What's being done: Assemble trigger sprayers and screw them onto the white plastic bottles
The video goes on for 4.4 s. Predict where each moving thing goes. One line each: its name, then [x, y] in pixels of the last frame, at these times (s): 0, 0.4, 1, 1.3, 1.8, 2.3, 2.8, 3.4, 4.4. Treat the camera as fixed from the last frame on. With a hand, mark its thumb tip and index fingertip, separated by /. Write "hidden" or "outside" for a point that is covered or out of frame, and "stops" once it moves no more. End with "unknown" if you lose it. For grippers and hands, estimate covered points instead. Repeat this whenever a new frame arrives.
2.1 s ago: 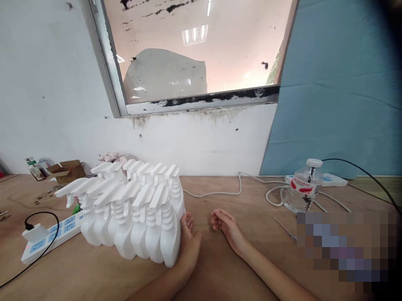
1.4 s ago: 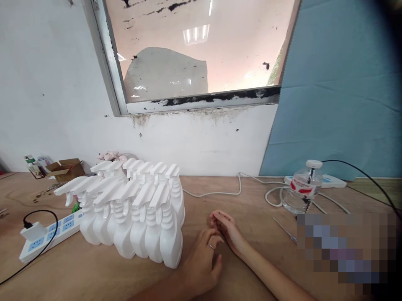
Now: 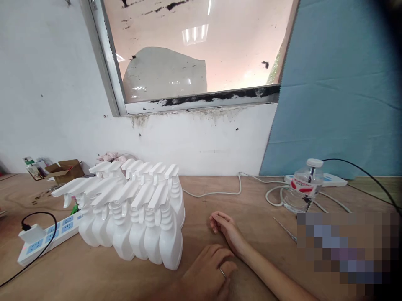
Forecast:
white plastic bottle: [170, 245] [170, 245] [170, 245] [170, 245] [171, 244] [226, 228] [233, 242] [231, 242] [225, 239]
white trigger sprayer head: [160, 198] [160, 198] [160, 198] [160, 198] [161, 197] [261, 186] [274, 217] [268, 213] [266, 215]
left hand: [226, 281]/[239, 271] [226, 281]/[240, 271] [227, 281]/[239, 271] [225, 276]/[236, 267] [225, 272]/[233, 262] [234, 290]/[233, 269] [216, 242]/[205, 221] [220, 246]/[212, 232] [200, 228]/[203, 227]
right hand: [213, 213]/[211, 221] [212, 214]/[210, 221] [211, 214]/[210, 223] [199, 214]/[199, 218] [165, 222]/[166, 203] [245, 201]/[248, 195] [254, 222]/[253, 220] [258, 218]/[260, 217] [260, 220]/[256, 210]

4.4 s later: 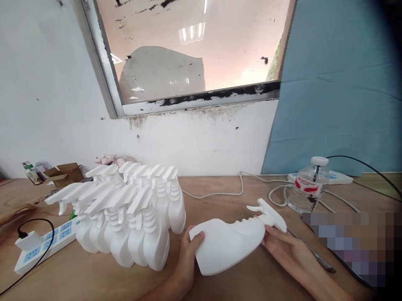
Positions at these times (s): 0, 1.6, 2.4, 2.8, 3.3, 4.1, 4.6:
white plastic bottle: [227, 243] [222, 174] [235, 167] stops
white trigger sprayer head: [269, 217] [326, 210] [266, 219] [257, 219] [232, 224] [229, 228] [219, 218]
thin translucent dip tube: hidden [299, 273] [313, 268] [308, 278] [304, 277] [297, 276] [288, 265]
left hand: [201, 232]/[204, 230] [218, 185]/[212, 182] [245, 183]/[236, 177] [232, 187]/[237, 191] [230, 225]/[223, 211] [237, 233]/[225, 227] [224, 218]/[218, 217]
right hand: [264, 223]/[259, 212] [335, 219]/[327, 217] [282, 224]/[274, 219] [269, 225]/[263, 216] [237, 234]/[240, 227] [232, 245]/[231, 250] [235, 240]/[254, 263]

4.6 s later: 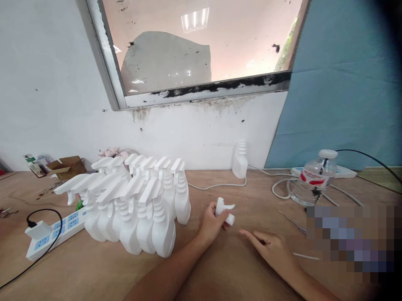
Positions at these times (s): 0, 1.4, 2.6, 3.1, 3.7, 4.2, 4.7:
white trigger sprayer head: [224, 211] [211, 209] [222, 215] [221, 213] [222, 216] [224, 218] [221, 213]
thin translucent dip tube: [295, 254] [322, 254] stops
slim metal screwdriver: [300, 228] hidden [263, 248] [264, 250] [268, 253] [265, 255] [272, 270]
small white ring gasket: hidden hidden hidden hidden hidden [226, 226] [237, 220]
left hand: [231, 210]/[223, 210] [214, 200]/[215, 208] [228, 209]/[222, 213] [227, 207]/[222, 213] [228, 210]/[223, 214] [232, 215]/[229, 219] [227, 206]/[223, 213]
right hand: [242, 231]/[260, 252] [298, 205]/[290, 197] [240, 230]/[238, 237] [240, 232]/[236, 235] [244, 235]/[240, 238] [243, 240]/[232, 227] [247, 241]/[233, 230]

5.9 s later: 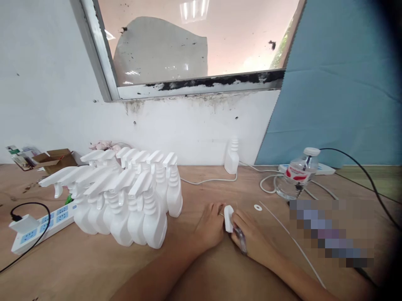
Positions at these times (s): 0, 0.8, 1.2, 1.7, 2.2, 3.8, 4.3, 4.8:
white trigger sprayer head: [229, 218] [254, 205] stops
white plastic bottle: [174, 196] [174, 196] [177, 203] [242, 185] [254, 202] [230, 199] [227, 199] [227, 196]
white trigger sprayer head: [170, 160] [170, 160] [172, 166] [304, 176] [328, 212] [286, 209] [280, 206] [279, 198]
slim metal screwdriver: [241, 238] [185, 185] [191, 188] hidden hidden [311, 215] [302, 226] [295, 217]
left hand: [223, 224]/[230, 207] [220, 220]/[228, 213] [221, 218]/[227, 214] [229, 217]/[223, 202] [210, 196]/[224, 208] [208, 194]/[206, 191] [200, 191]/[204, 200] [200, 191]/[206, 200]
right hand: [235, 230]/[235, 231] [171, 188]/[172, 171] [175, 192]/[176, 178] [258, 188]/[248, 188] [280, 200]/[265, 192] [273, 203]/[277, 209] [278, 212]/[271, 206] [276, 205]/[276, 188]

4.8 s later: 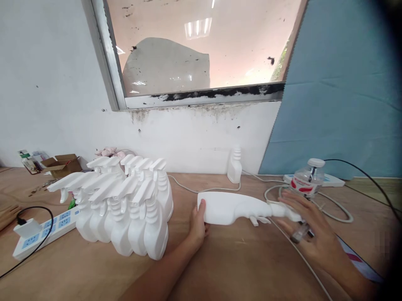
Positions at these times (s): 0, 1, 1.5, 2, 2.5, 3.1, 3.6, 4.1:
white plastic bottle: [230, 207] [229, 207] [232, 210] [230, 209] [218, 196] [221, 174] [223, 184] [224, 182]
white trigger sprayer head: [284, 212] [280, 211] [286, 219] [313, 214] [349, 208] [319, 214] [308, 216] [289, 219]
thin translucent dip tube: hidden hidden hidden hidden [289, 193] [270, 212] [260, 224] [244, 236]
slim metal screwdriver: [300, 232] [313, 218] [312, 233] [358, 239] outside [378, 236] [361, 234] [335, 232]
left hand: [202, 201]/[208, 211] [203, 201]/[207, 206] [206, 203]/[207, 204] [205, 203]/[206, 202] [197, 196]/[201, 194] [206, 175]/[202, 173] [207, 178]/[205, 175] [215, 190]/[217, 179]
right hand: [280, 219]/[279, 201] [292, 207]/[290, 209] [290, 216]/[302, 231] unknown

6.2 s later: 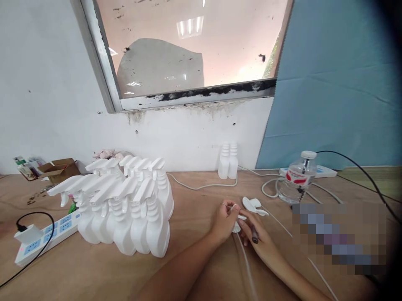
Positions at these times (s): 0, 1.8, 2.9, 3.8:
white trigger sprayer head: [237, 223] [206, 203] [207, 204] [208, 209]
thin translucent dip tube: [247, 266] [303, 252] [304, 248] [304, 248]
slim metal screwdriver: [252, 232] [294, 211] [223, 225] [235, 219]
left hand: [237, 204]/[237, 207] [203, 188]/[205, 195] [202, 190]/[203, 197] [210, 192]/[207, 200]
right hand: [240, 221]/[236, 211] [282, 202]/[282, 198] [213, 214]/[215, 221] [219, 211]/[222, 219]

